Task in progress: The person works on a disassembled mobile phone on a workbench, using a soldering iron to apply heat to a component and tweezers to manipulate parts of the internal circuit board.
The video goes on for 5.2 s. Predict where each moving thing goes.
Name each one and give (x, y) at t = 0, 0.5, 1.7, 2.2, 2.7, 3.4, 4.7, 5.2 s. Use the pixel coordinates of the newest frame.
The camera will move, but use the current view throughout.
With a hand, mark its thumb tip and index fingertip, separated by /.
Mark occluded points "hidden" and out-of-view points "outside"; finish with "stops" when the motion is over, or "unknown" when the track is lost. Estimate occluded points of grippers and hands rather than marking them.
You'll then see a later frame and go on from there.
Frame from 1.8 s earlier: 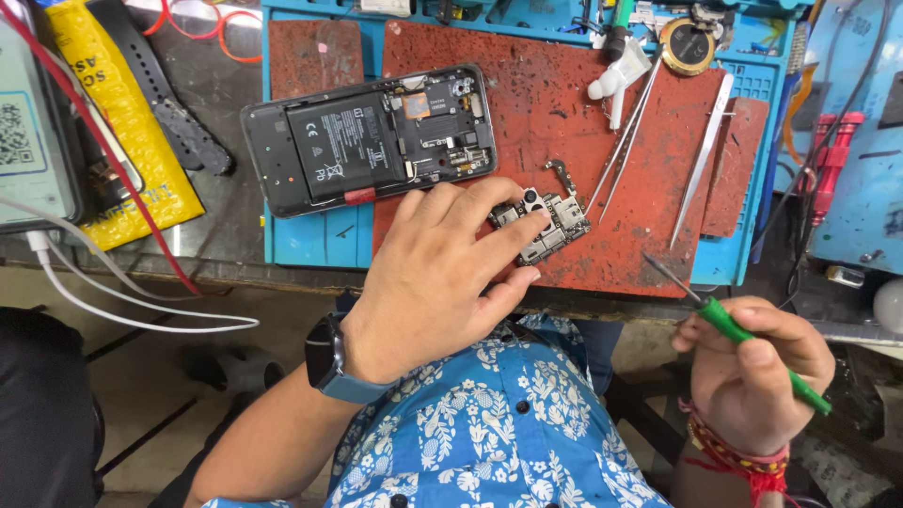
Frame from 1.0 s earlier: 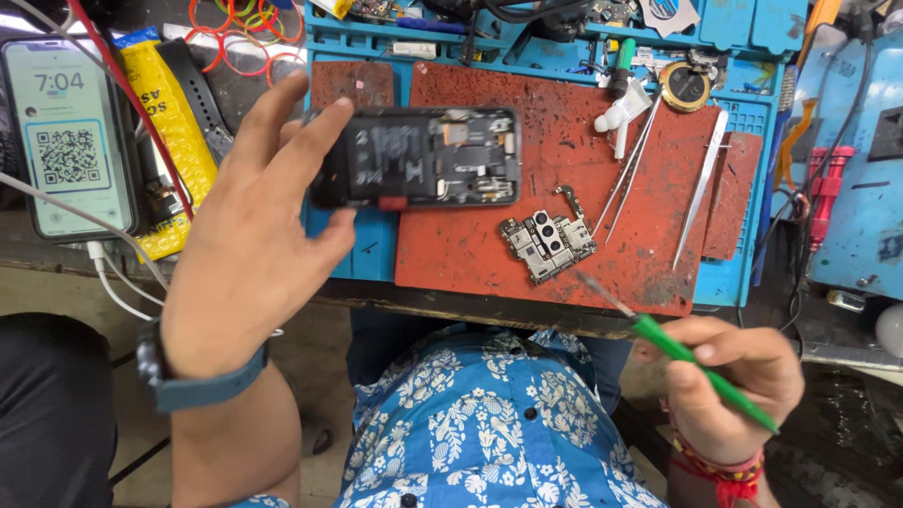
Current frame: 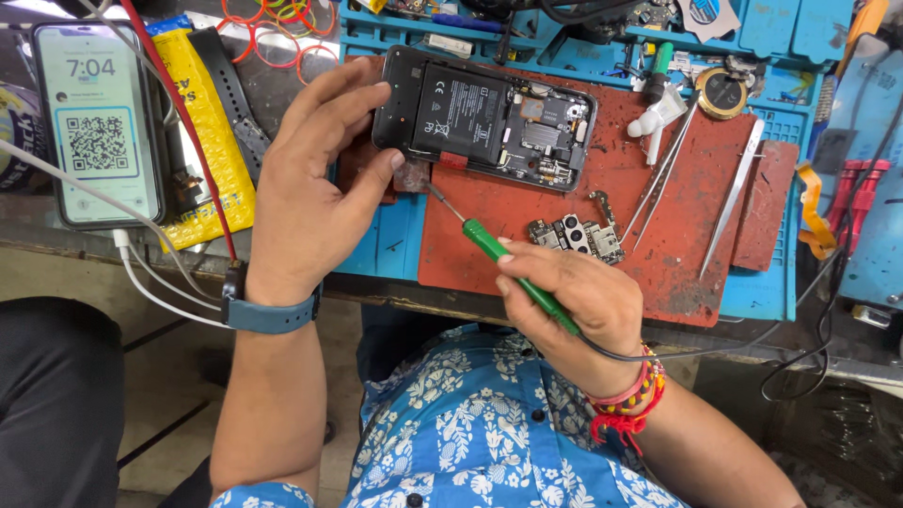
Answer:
green-handled soldering iron: (508, 260) (498, 263) (734, 357) (687, 367) (699, 356) stops
left hand: (389, 161)/(382, 90) (390, 162)/(386, 92) (530, 261)/(561, 221) (589, 292)/(601, 257) (585, 290)/(599, 258) stops
right hand: (504, 280)/(506, 261) (497, 286)/(495, 264) (699, 344)/(731, 347) (643, 349)/(670, 351) (656, 328)/(685, 337) stops

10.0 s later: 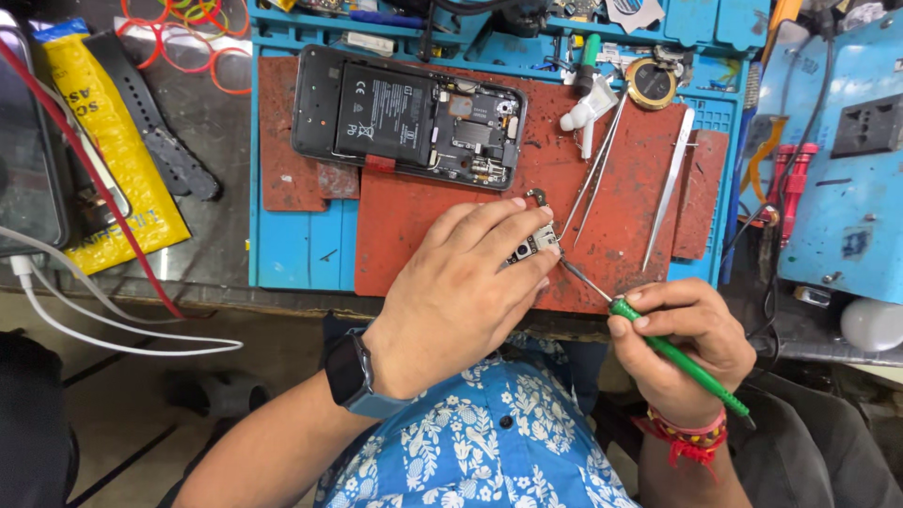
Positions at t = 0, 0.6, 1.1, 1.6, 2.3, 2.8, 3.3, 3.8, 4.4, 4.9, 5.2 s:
left hand: (536, 286)/(550, 252) (535, 287)/(549, 253) (534, 287)/(549, 250) (535, 287)/(548, 253) (535, 287)/(549, 253) (540, 290)/(560, 233) (396, 317)/(430, 253) (405, 299)/(428, 251) (507, 302)/(512, 265) (495, 301)/(509, 269) (495, 298)/(506, 268)

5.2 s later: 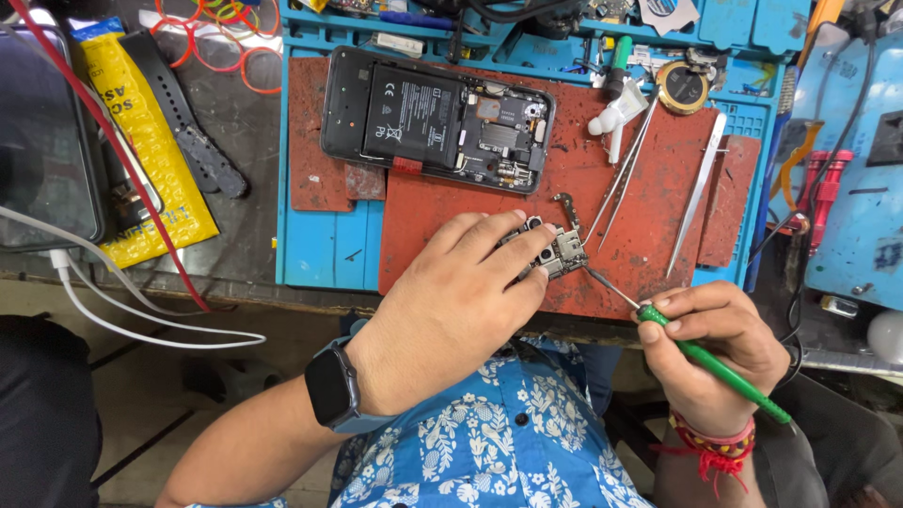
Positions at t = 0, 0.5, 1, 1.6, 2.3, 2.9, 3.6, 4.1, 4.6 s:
left hand: (519, 303)/(531, 272) (519, 304)/(530, 274) (458, 295)/(481, 248) (525, 305)/(528, 242) (522, 304)/(529, 242) (520, 302)/(527, 240) (512, 303)/(528, 240) (535, 316)/(535, 243) (547, 316)/(560, 255)

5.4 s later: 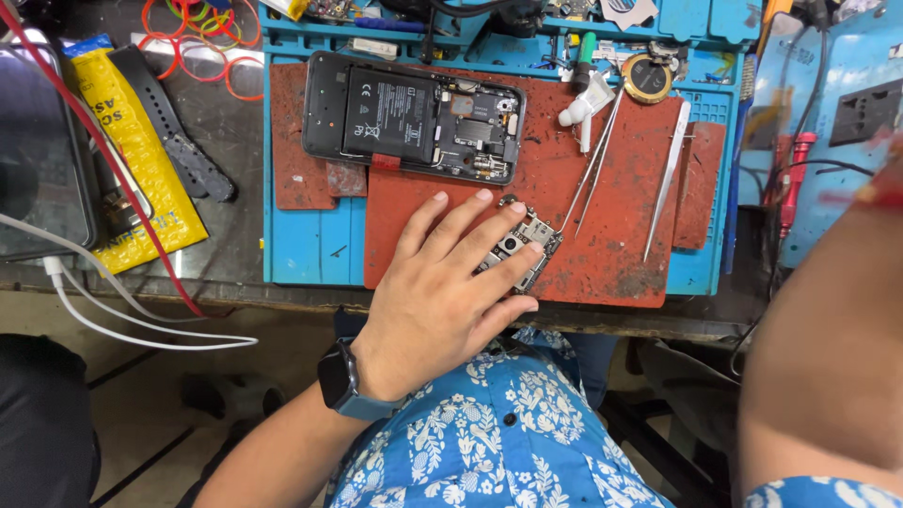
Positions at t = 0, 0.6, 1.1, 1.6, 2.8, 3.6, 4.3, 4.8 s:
long metal tweezers: (595, 158) (595, 158) (595, 158) (605, 161) (628, 335) stops

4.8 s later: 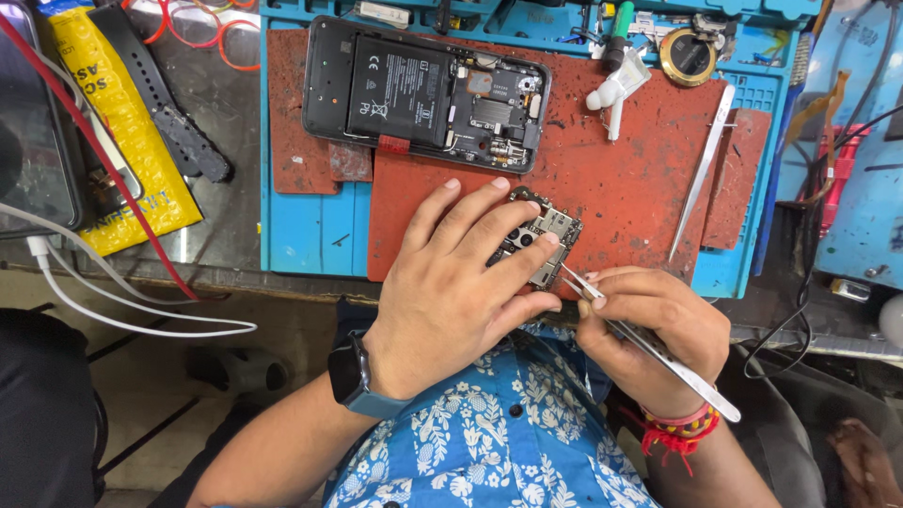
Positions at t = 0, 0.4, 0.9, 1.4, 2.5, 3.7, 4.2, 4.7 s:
long metal tweezers: (650, 344) (658, 337) (656, 333) (653, 333) (655, 334) (657, 328) stops
right hand: (577, 304)/(603, 301) (589, 293)/(613, 293) (589, 290)/(611, 288) (587, 290)/(611, 288) (586, 289)/(610, 287) (590, 285)/(615, 286) (594, 280)/(615, 280) (594, 279)/(618, 278)

